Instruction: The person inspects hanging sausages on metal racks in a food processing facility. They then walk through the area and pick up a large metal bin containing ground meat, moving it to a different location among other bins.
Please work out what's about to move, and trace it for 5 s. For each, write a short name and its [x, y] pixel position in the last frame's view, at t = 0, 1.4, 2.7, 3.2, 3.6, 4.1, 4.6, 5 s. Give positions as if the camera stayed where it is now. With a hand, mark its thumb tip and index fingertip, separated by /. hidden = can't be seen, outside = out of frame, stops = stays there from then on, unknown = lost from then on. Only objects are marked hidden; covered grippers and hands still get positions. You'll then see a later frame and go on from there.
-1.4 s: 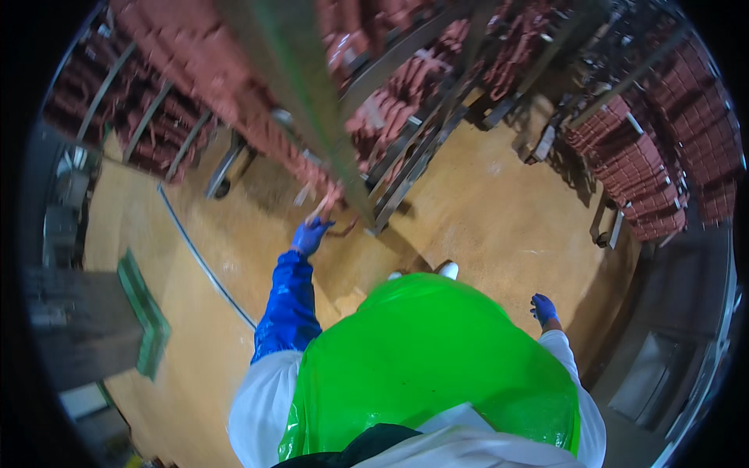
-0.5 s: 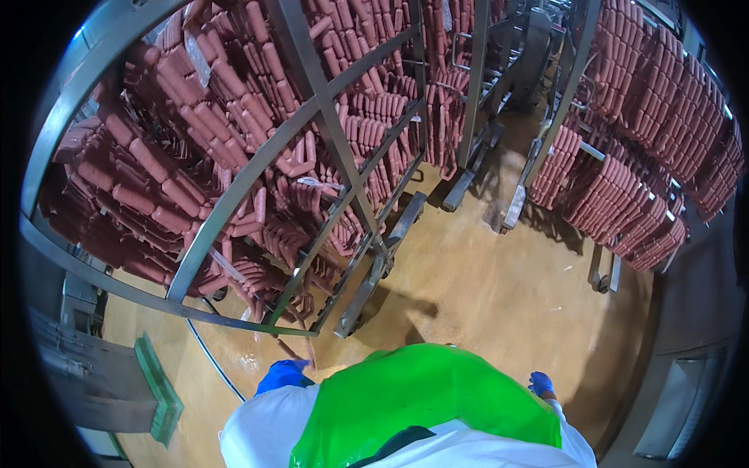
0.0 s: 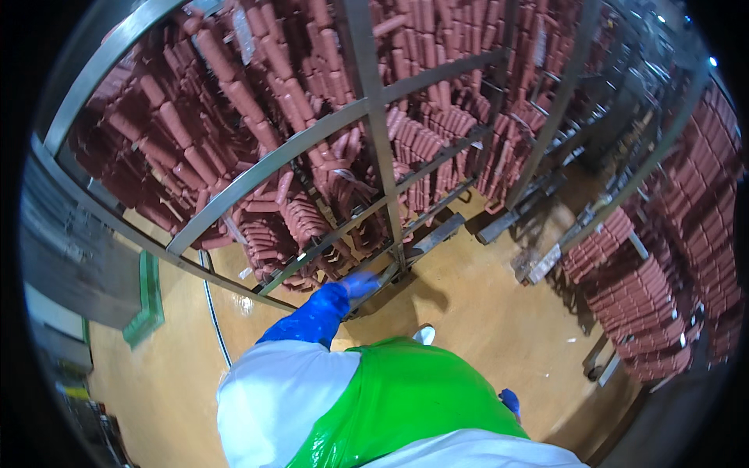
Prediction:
left hand: [379, 284]/[376, 280] [427, 180]/[425, 176] [431, 213]/[427, 213] [545, 219]/[543, 215] [713, 252]/[718, 246] [712, 188]/[713, 177] [643, 274]/[641, 274] [628, 275]/[624, 280]
right hand: [501, 391]/[501, 389] [586, 367]/[584, 368] [547, 395]/[544, 395] [572, 407]/[570, 407] [555, 414]/[551, 414] [500, 447]/[496, 447] [542, 437]/[540, 438] [521, 443]/[516, 444]

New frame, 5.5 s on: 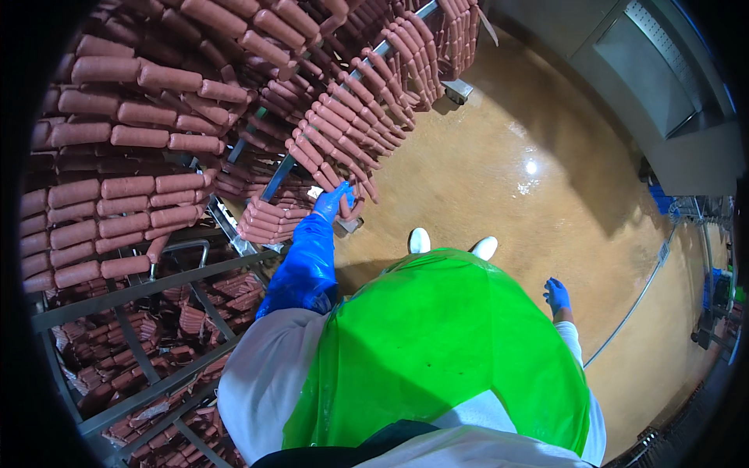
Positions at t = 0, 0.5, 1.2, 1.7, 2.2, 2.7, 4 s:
looped bunch of sausage links: [321, 174] [341, 183] [347, 188] [345, 170] hidden hidden hidden
left hand: [349, 180]/[354, 187] [364, 203]/[365, 209] [373, 211]/[378, 210] [380, 207]/[381, 213] [422, 194]/[415, 199] [532, 245]/[528, 235] [618, 393]/[620, 384]
right hand: [548, 284]/[549, 281] [560, 286]/[558, 284] [572, 262]/[570, 259] [561, 302]/[561, 300] [524, 364]/[525, 365] [498, 406]/[497, 405] [492, 436]/[489, 434]

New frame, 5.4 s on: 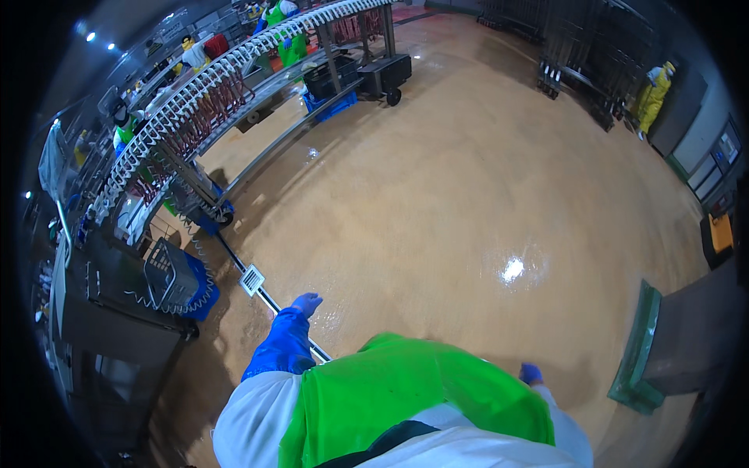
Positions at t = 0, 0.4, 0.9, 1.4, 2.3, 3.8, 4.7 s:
left hand: [325, 299]/[319, 294] [320, 293]/[316, 302] [401, 146]/[395, 149] [385, 147]/[377, 153] [413, 78]/[408, 83] [419, 49]/[418, 52] [404, 26]/[403, 29]
right hand: [521, 373]/[523, 372] [500, 226]/[501, 224] [540, 249]/[543, 251] [525, 126]/[524, 129] [520, 92]/[521, 95] [462, 24]/[462, 25] [455, 30]/[456, 32]

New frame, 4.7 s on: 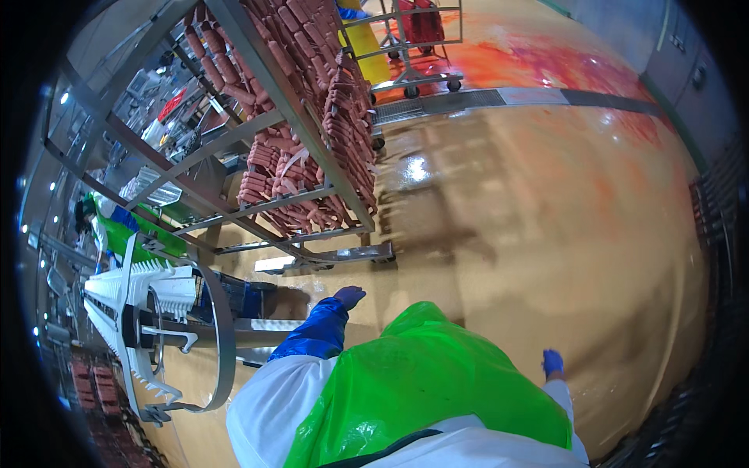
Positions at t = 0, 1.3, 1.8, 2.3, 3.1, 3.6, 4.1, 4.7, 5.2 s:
long sausage link strand: hidden [278, 59] [275, 88] hidden hidden hidden hidden hidden hidden
doubled sausage link strand: hidden hidden hidden hidden [343, 129] [366, 140] [367, 137] [361, 150] [336, 151]
left hand: [363, 296]/[363, 293] [311, 66]/[306, 69] [309, 92]/[299, 98] [349, 142]/[351, 147] [361, 122]/[361, 128] [408, 142]/[410, 150] [411, 140]/[417, 149] [393, 168]/[389, 179] [344, 163]/[344, 171]
right hand: [544, 352]/[545, 352] [554, 140]/[553, 143] [529, 152]/[529, 158] [517, 125]/[517, 129] [498, 81]/[498, 84] [493, 87]/[493, 91] [474, 79]/[473, 82] [477, 85]/[477, 88] [460, 96]/[459, 99]

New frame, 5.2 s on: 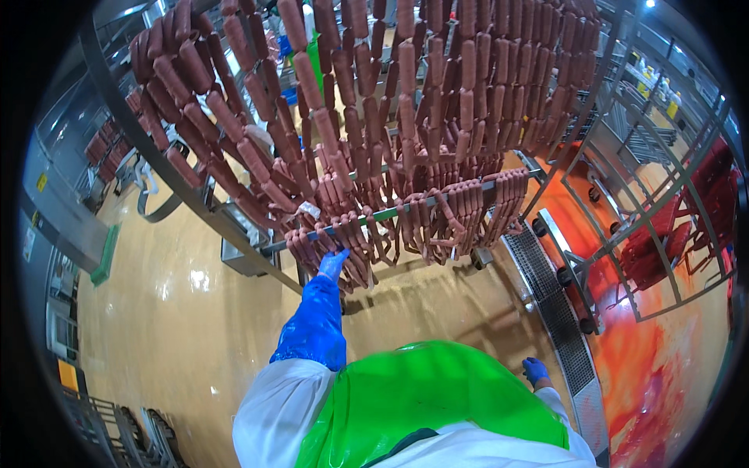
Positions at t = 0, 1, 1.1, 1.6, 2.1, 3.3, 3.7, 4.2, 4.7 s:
sausage link loop: [328, 248] [336, 272] [343, 276] [344, 289] [346, 302] [342, 248] [349, 259] stops
left hand: [353, 250]/[353, 251] [359, 297]/[361, 295] [367, 305]/[368, 304] [364, 316]/[364, 318] [375, 339]/[370, 341] [347, 250]/[335, 241] [364, 368]/[354, 365] [339, 399]/[331, 398] [352, 439]/[353, 441]
right hand: [526, 365]/[528, 363] [536, 372]/[536, 371] [542, 371]/[542, 371] [562, 338]/[560, 341] [553, 343]/[551, 346] [534, 351]/[534, 346] [530, 308]/[529, 310] [484, 218]/[483, 215] [499, 239]/[497, 240]

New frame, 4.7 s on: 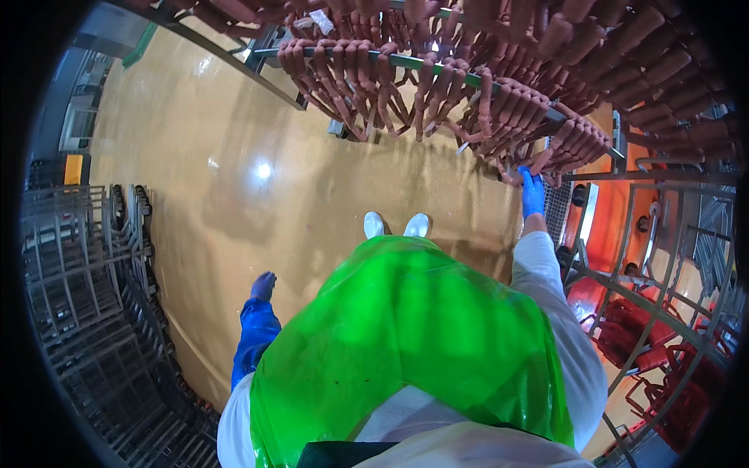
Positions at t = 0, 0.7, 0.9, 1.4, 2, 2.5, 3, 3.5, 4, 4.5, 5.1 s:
sausage link loop: [359, 88] [359, 88] [359, 88] [359, 88] [361, 87] [359, 110] [348, 138] [355, 138] [346, 133] [330, 146] [346, 154]
sausage link loop: [538, 159] [513, 189] [515, 192] hidden hidden hidden hidden hidden hidden hidden hidden
left hand: [269, 274]/[271, 275] [277, 241]/[274, 234] [262, 245]/[261, 240] [237, 266]/[240, 267] [215, 258]/[218, 257] [208, 233]/[210, 234] [200, 217]/[204, 220] [197, 199]/[201, 199] [194, 204]/[197, 204] [189, 199]/[192, 198] [188, 172]/[192, 170]
right hand: [524, 168]/[521, 167] [497, 218]/[497, 219] [488, 217]/[495, 216] [376, 143]/[392, 133] [327, 97]/[337, 95] [328, 119]/[334, 122] [311, 166]/[319, 166] [312, 169]/[322, 164] [324, 130]/[326, 132] [311, 130]/[307, 138] [314, 163]/[314, 165]

